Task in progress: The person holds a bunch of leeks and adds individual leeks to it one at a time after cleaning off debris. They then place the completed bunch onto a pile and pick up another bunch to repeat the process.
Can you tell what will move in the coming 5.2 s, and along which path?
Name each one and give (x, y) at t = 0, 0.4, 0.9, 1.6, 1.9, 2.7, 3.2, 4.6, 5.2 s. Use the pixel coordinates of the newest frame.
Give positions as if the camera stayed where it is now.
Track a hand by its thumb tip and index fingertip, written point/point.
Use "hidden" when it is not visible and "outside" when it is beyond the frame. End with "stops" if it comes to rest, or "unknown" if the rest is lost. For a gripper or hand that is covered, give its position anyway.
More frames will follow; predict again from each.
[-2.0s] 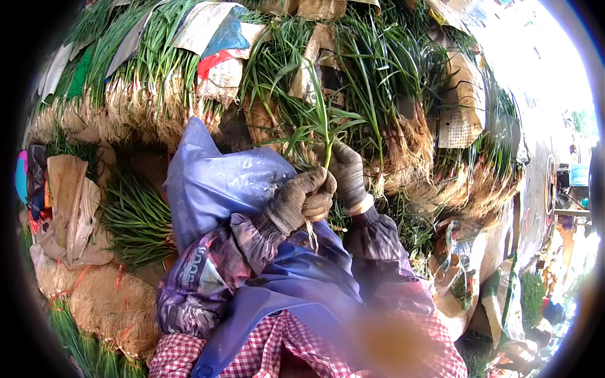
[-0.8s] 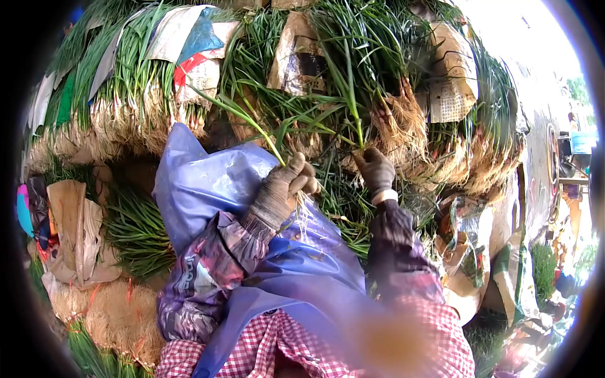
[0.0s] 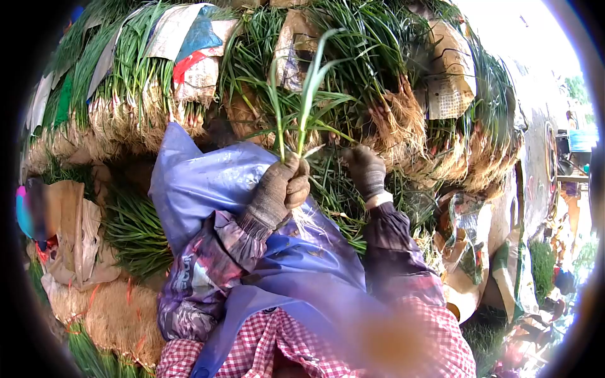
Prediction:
bunch of leeks: (291, 146) (273, 146) (284, 147) (302, 150) (297, 150) (286, 131) (303, 137) (292, 134) (291, 134)
single leek: (323, 127) (325, 129) (306, 128) (325, 136) hidden hidden hidden hidden hidden
single leek: hidden hidden hidden hidden hidden (370, 83) (334, 114) hidden hidden
left hand: (292, 154)/(307, 169) (294, 149)/(313, 147) (303, 160)/(311, 164) (317, 168)/(326, 175) (304, 160)/(310, 168) (301, 134)/(313, 136) (316, 150)/(321, 149) (307, 142)/(316, 140) (310, 152)/(314, 150)
right hand: (340, 164)/(344, 161) (362, 156)/(364, 151) (332, 199)/(328, 185) (338, 136)/(332, 139) (325, 142)/(326, 143) (382, 114)/(388, 121) (344, 114)/(337, 118) (370, 119)/(377, 124) (327, 120)/(320, 124)

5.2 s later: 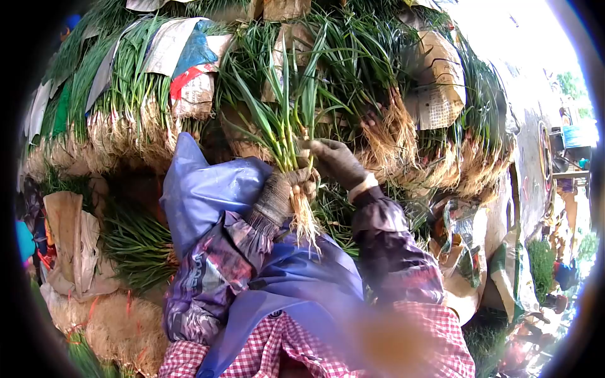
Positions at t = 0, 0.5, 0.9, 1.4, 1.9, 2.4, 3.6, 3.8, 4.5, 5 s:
bunch of leeks: (286, 151) (269, 143) (276, 152) (287, 154) (276, 148) (285, 149) (260, 144) (244, 127) (284, 151) (284, 152)
single leek: hidden (301, 103) (310, 118) (317, 134) hidden hidden hidden hidden hidden hidden
left hand: (305, 168)/(308, 166) (278, 162)/(300, 156) (299, 163)/(301, 158) (312, 173)/(309, 167) (292, 154)/(303, 150) (308, 165)/(312, 162) (256, 179)/(283, 135) (246, 176)/(270, 129) (303, 166)/(305, 164) (303, 169)/(304, 165)
right hand: (321, 137)/(314, 140) (296, 138)/(306, 129) (308, 168)/(305, 162) (325, 156)/(322, 162) (345, 168)/(350, 163) (321, 171)/(321, 167) (345, 166)/(348, 166) (364, 118)/(368, 118) (321, 171)/(319, 160) (333, 172)/(330, 170)

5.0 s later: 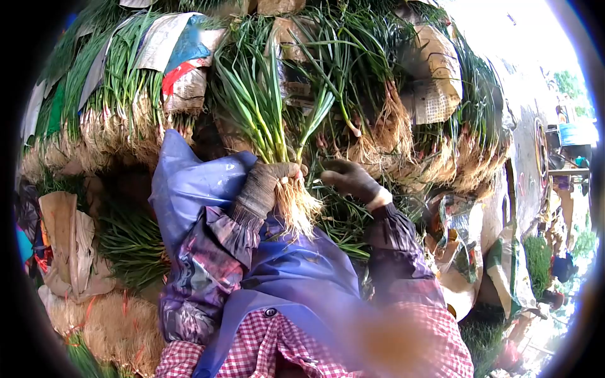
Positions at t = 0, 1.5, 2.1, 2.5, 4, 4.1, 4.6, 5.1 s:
single leek: (342, 109) (302, 125) (303, 128) hidden hidden hidden hidden hidden
left hand: (296, 164)/(298, 160) (294, 159)/(302, 162) (295, 160)/(299, 163) (302, 166)/(300, 161) (300, 160)/(303, 155) (300, 162)/(302, 158) (287, 154)/(293, 150) (283, 156)/(289, 152)
right hand: (327, 166)/(324, 165) (328, 141)/(321, 131) (317, 183)/(321, 177) (305, 127)/(308, 121) (308, 167)/(304, 167) (316, 146)/(315, 148) (319, 113)/(314, 116) (295, 144)/(292, 143)

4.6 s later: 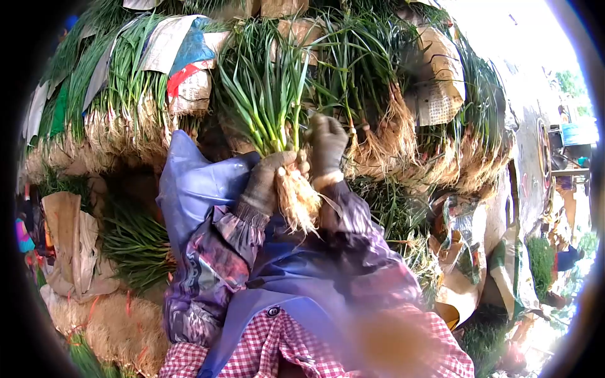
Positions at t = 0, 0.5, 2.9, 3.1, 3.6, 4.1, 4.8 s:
bunch of leeks: (277, 140) (275, 142) (286, 142) (279, 141) (286, 140) (276, 137) (291, 145)
left hand: (292, 156)/(298, 153) (288, 158)/(294, 154) (303, 164)/(305, 160) (294, 155)/(303, 153) (300, 154)/(307, 151) (284, 153)/(293, 152) (308, 165)/(309, 163)
right hand: (324, 116)/(319, 118) (300, 146)/(297, 145) (322, 119)/(318, 123) (322, 160)/(324, 162) (310, 174)/(313, 172) (319, 123)/(309, 125) (304, 127)/(309, 128)

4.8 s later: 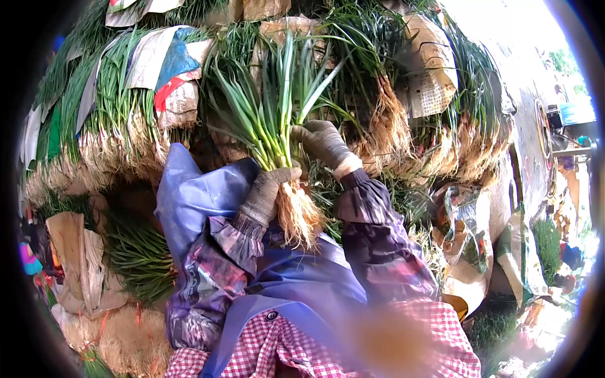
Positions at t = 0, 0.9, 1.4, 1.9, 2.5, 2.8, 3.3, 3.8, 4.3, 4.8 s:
bunch of leeks: (277, 151) (276, 136) (283, 136) (277, 137) (276, 141) (273, 141) stops
single leek: hidden hidden (341, 78) (341, 78) (341, 78) (341, 78) (341, 78) (335, 85) (346, 110) (308, 121)
left hand: (296, 171)/(297, 168) (285, 149)/(301, 136) (302, 151)/(308, 145) (291, 153)/(297, 150) (294, 159)/(298, 160) (293, 156)/(298, 151) (290, 157)/(296, 155) (279, 150)/(295, 144) (282, 149)/(299, 148) (284, 153)/(296, 155)
right hand: (290, 131)/(297, 131) (380, 93)/(387, 98) (329, 161)/(327, 144) (334, 182)/(334, 177) (301, 143)/(308, 125) (343, 135)/(338, 136) (327, 132)/(324, 134) (333, 124)/(340, 125) (347, 154)/(355, 147) (312, 162)/(311, 154)

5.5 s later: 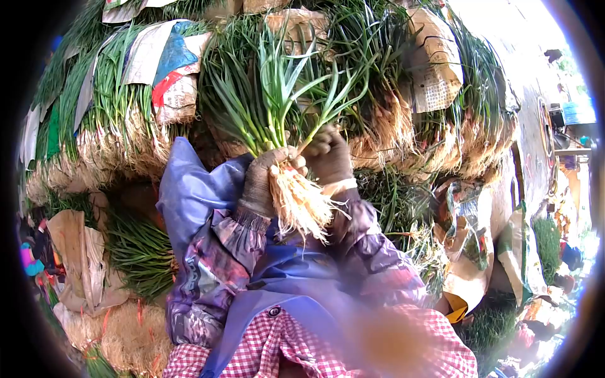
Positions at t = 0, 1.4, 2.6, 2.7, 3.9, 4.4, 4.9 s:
single leek: hidden hidden (352, 98) (341, 108) (318, 123) hidden hidden
single leek: hidden hidden hidden hidden hidden (378, 74) (334, 109)
right hand: (330, 125)/(330, 131) (310, 143)/(309, 132) (347, 131)/(350, 133) (339, 142)/(337, 145) (311, 135)/(311, 131) (378, 107)/(393, 102) (332, 152)/(337, 151)

